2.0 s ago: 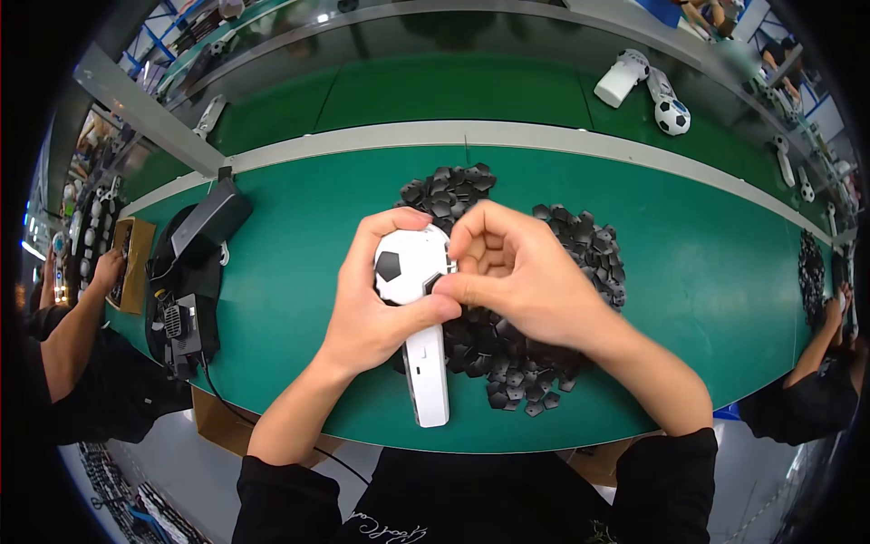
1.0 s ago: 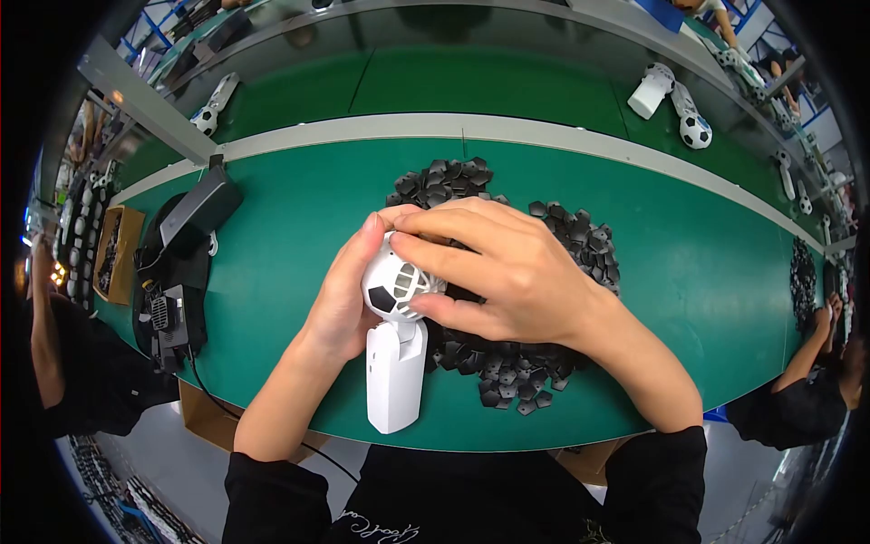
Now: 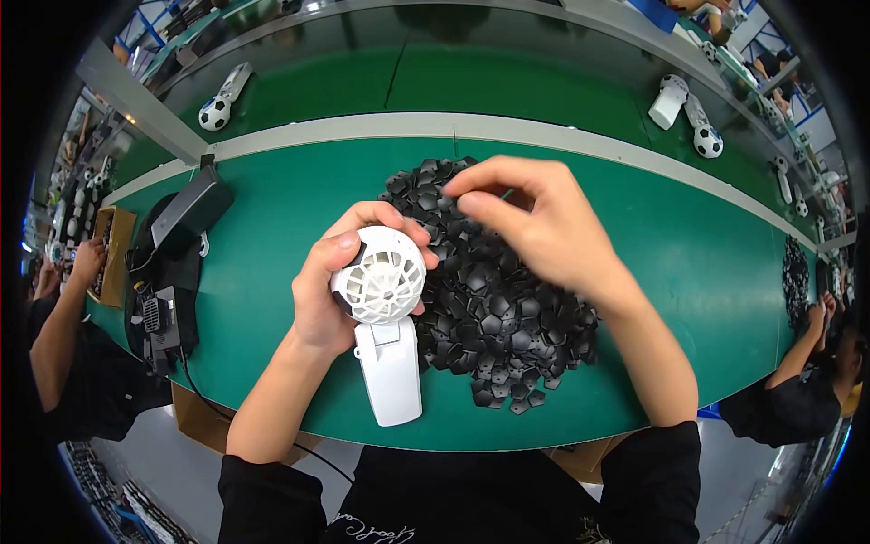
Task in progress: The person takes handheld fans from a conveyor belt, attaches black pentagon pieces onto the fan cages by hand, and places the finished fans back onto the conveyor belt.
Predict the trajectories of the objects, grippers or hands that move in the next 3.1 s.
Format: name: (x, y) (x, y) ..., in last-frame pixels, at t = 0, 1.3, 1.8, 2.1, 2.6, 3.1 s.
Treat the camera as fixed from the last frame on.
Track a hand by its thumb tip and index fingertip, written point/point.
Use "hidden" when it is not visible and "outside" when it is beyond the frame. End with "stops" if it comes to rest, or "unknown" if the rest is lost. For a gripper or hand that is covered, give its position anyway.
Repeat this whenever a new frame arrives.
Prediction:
white soccer-ball handheld fan: (385, 324) (351, 323) (340, 297) (441, 103) (564, 50) (564, 50)
black pentagon piece: hidden (384, 233) (350, 207) hidden hidden hidden
left hand: (345, 230)/(401, 217) (334, 206)/(379, 195) (286, 182)/(334, 167) (330, 153)/(316, 123) (417, 251)/(425, 249) (414, 257)/(424, 251)
right hand: (467, 211)/(463, 201) (408, 258)/(401, 231) (381, 274)/(364, 198) (483, 108)/(472, 98) (545, 116)/(538, 115) (541, 122)/(538, 121)

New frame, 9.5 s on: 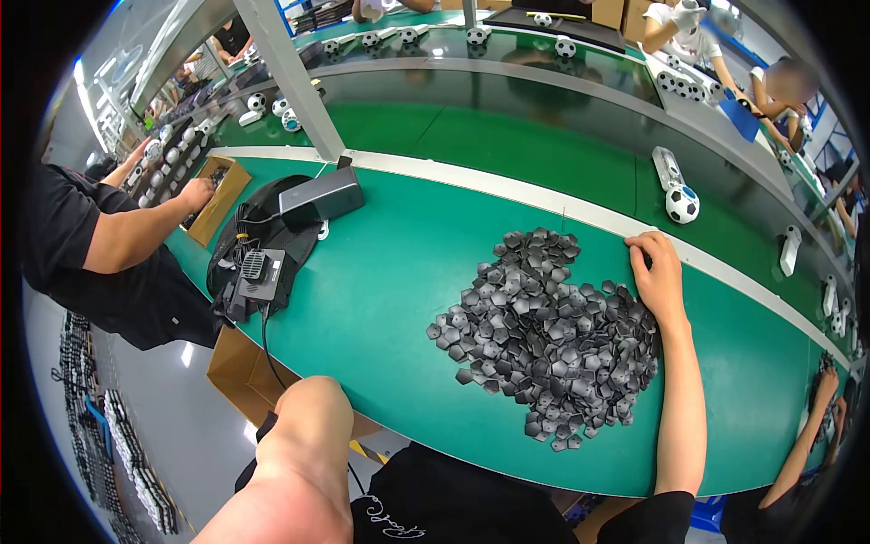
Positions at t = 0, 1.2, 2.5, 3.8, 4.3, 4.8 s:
white soccer-ball handheld fan: hidden (374, 74) (363, 98) (448, 259) (479, 276) (482, 263)
black pentagon piece: hidden hidden hidden hidden (538, 237) (463, 255)
right hand: (638, 249)/(636, 244) (640, 251)/(637, 247) (639, 241)/(636, 239) (553, 276)/(551, 246) (536, 246)/(540, 240) (498, 283)/(499, 269)

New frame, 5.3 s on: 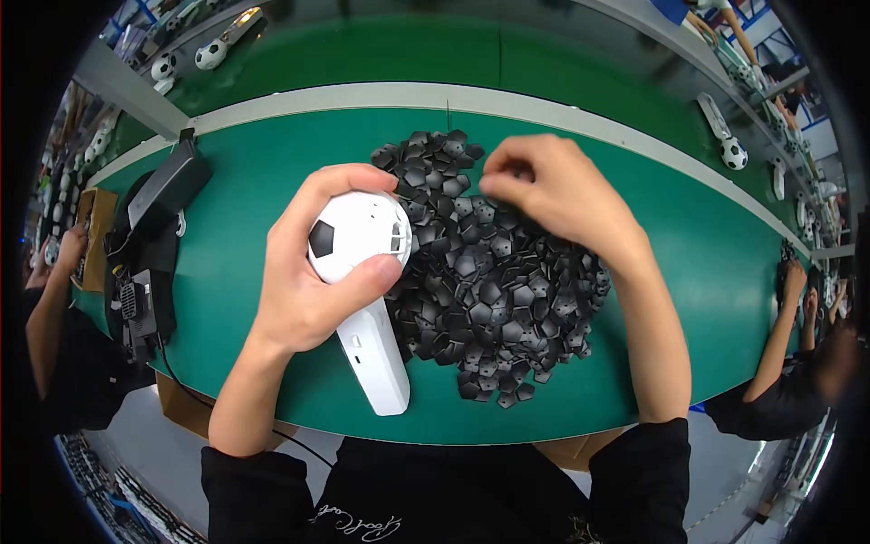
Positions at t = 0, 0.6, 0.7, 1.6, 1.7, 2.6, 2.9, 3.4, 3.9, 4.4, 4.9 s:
white soccer-ball handheld fan: (364, 292) (336, 297) (335, 298) (345, 269) (346, 266) (333, 277) (326, 279) (320, 290) (328, 287) (337, 186) (540, 50)
black pentagon piece: hidden hidden hidden (389, 186) (363, 207) hidden hidden hidden hidden hidden hidden
left hand: (393, 270)/(377, 177) (318, 185)/(371, 164) (325, 192)/(376, 165) (294, 195)/(357, 167) (295, 204)/(354, 170) (284, 166)/(342, 178) (296, 165)/(344, 174) (317, 172)/(361, 178) (318, 164)/(369, 180) (248, 114)/(283, 106) (321, 90)/(318, 98)
right hand: (494, 181)/(504, 173) (376, 246)/(358, 230) (372, 252)/(357, 237) (411, 198)/(401, 171) (391, 221)/(377, 192) (474, 178)/(481, 167) (471, 172)/(478, 160) (386, 227)/(390, 211) (393, 230)/(402, 212) (365, 205)/(354, 168) (541, 63)/(557, 60)

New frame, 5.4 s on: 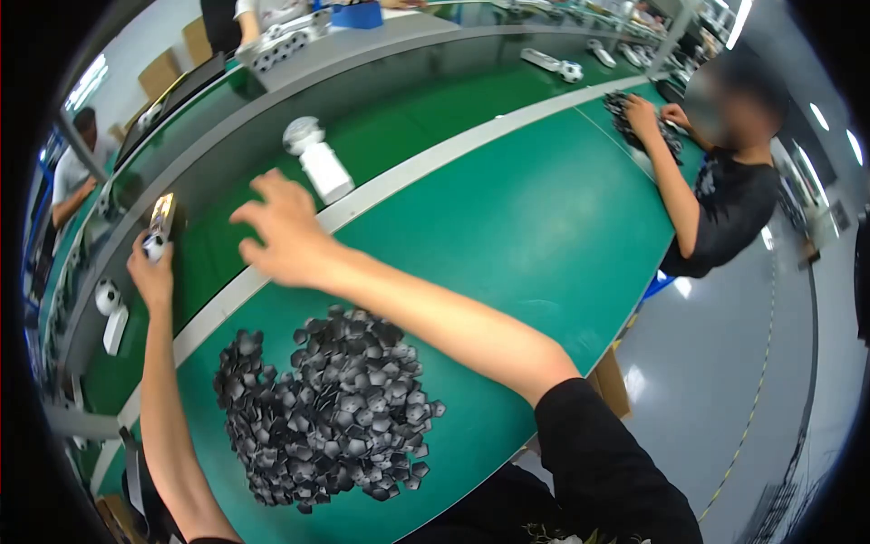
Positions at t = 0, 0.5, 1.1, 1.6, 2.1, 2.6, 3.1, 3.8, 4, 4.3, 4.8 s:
soccer-ball fan with shiny gold handle: (159, 228) (184, 310) (563, 136) (480, 222) (480, 222) hidden hidden hidden hidden hidden hidden
white soccer-ball handheld fan: (111, 316) (111, 316) (127, 288) (117, 412) (233, 514) (235, 518) (223, 498) (218, 481) (223, 479) (218, 469) (217, 463)
left hand: (167, 243)/(141, 232) (151, 312)/(137, 279) (151, 280)/(124, 286) (78, 418)/(81, 357) (198, 482)/(240, 437) (195, 472)/(226, 452) (193, 463)/(208, 439) (182, 449)/(189, 428) (183, 443)/(189, 423) (182, 427)/(188, 407) (183, 430)/(189, 405)
right hand: (252, 249)/(242, 209) (299, 296)/(277, 217) (566, 139)/(577, 120) (259, 322)/(260, 309) (215, 409)/(202, 398) (228, 488)/(211, 482) (254, 367)/(255, 356) (226, 462)/(197, 439) (234, 466)/(200, 435) (227, 447)/(181, 417) (204, 398)/(190, 374)

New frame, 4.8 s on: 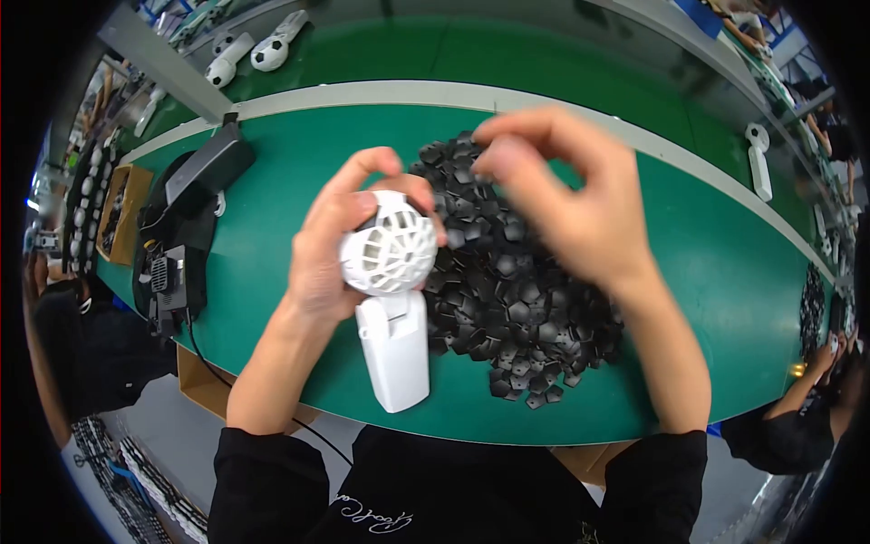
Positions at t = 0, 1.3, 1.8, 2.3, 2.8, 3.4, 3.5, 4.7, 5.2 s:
white soccer-ball handheld fan: (390, 296) (411, 270) (427, 228) (418, 237) (410, 235) (390, 159) (448, 100) (639, 51) (639, 51)
white soccer-ball handheld fan: (277, 42) (277, 42) (277, 42) (277, 42) (277, 42) (277, 42) (277, 42) (297, 172) (416, 280)
left hand: (364, 191)/(410, 168) (339, 168)/(401, 164) (370, 163)/(420, 156) (404, 152)/(433, 150) (443, 189)/(434, 145) (354, 124)/(343, 100) (355, 123)/(339, 95) (169, 7)/outside (385, 138)/(446, 156)
right hand: (485, 197)/(487, 143) (431, 211)/(446, 209) (520, 126)/(528, 126) (494, 144)/(486, 141) (445, 200)/(444, 163) (432, 195)/(440, 115) (471, 135)/(485, 78) (496, 132)/(485, 108) (485, 135)/(479, 121)

